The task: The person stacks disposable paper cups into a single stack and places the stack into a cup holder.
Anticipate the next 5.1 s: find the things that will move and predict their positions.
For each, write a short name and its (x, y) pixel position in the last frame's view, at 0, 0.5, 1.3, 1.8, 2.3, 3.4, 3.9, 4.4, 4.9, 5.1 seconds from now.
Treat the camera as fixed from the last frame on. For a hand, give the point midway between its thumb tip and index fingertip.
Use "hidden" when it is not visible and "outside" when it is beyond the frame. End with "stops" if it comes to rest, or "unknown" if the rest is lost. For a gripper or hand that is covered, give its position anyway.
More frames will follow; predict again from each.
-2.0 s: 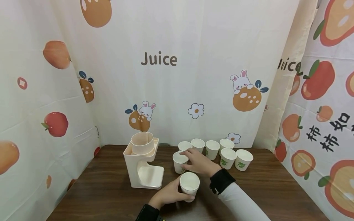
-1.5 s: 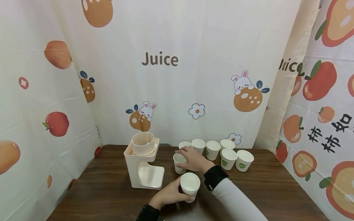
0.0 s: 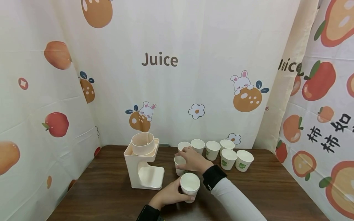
white paper cup with green logo: (180, 164) (183, 165) (192, 167) (197, 169) (197, 169) (200, 164) (201, 164) (196, 169) (191, 175) (190, 177)
right hand: (175, 163) (178, 165) (187, 167) (191, 167) (191, 166) (195, 159) (195, 161) (188, 169) (183, 176) (182, 178)

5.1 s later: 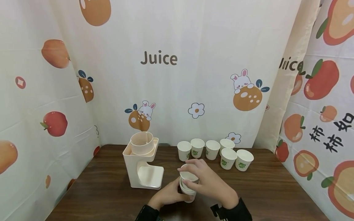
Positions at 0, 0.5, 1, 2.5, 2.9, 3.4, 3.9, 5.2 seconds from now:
white paper cup with green logo: (189, 177) (188, 182) stops
right hand: (181, 178) (181, 183) (180, 187) (205, 167) (214, 161) (224, 154) (225, 153) (221, 157)

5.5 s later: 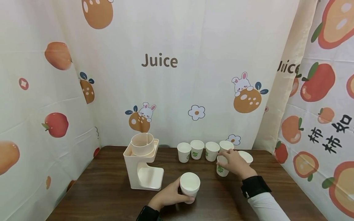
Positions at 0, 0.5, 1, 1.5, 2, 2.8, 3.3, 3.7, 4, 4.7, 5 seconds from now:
white paper cup with green logo: (223, 166) (222, 169) (221, 171) (220, 172) (218, 172) (213, 164) (209, 164) (201, 168) (195, 171) (191, 178) (189, 179)
right hand: (218, 161) (217, 166) (216, 169) (215, 171) (215, 170) (208, 162) (203, 162) (195, 168) (189, 173) (183, 180) (182, 183)

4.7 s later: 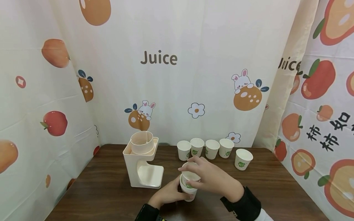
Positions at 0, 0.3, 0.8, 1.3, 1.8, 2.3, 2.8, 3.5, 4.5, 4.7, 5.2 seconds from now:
right hand: (183, 179) (182, 181) (181, 183) (182, 186) (182, 184) (187, 179) (202, 171) (219, 160) (238, 152) stops

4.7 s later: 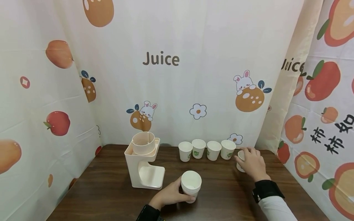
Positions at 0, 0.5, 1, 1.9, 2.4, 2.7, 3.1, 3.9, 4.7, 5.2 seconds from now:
white paper cup with green logo: (243, 161) (243, 161) (243, 162) (240, 165) (236, 161) (232, 159) (227, 159) (211, 165) (197, 170) (192, 175)
right hand: (240, 154) (239, 154) (239, 155) (237, 157) (233, 153) (228, 152) (222, 152) (205, 159) (190, 168) (184, 173)

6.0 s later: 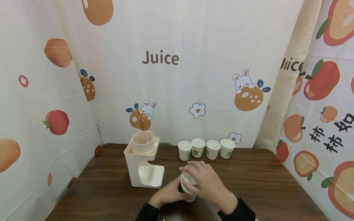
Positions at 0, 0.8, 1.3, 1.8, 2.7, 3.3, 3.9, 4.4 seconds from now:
right hand: (182, 177) (180, 183) (180, 183) (183, 181) (186, 161) (183, 154) (180, 147) (178, 147)

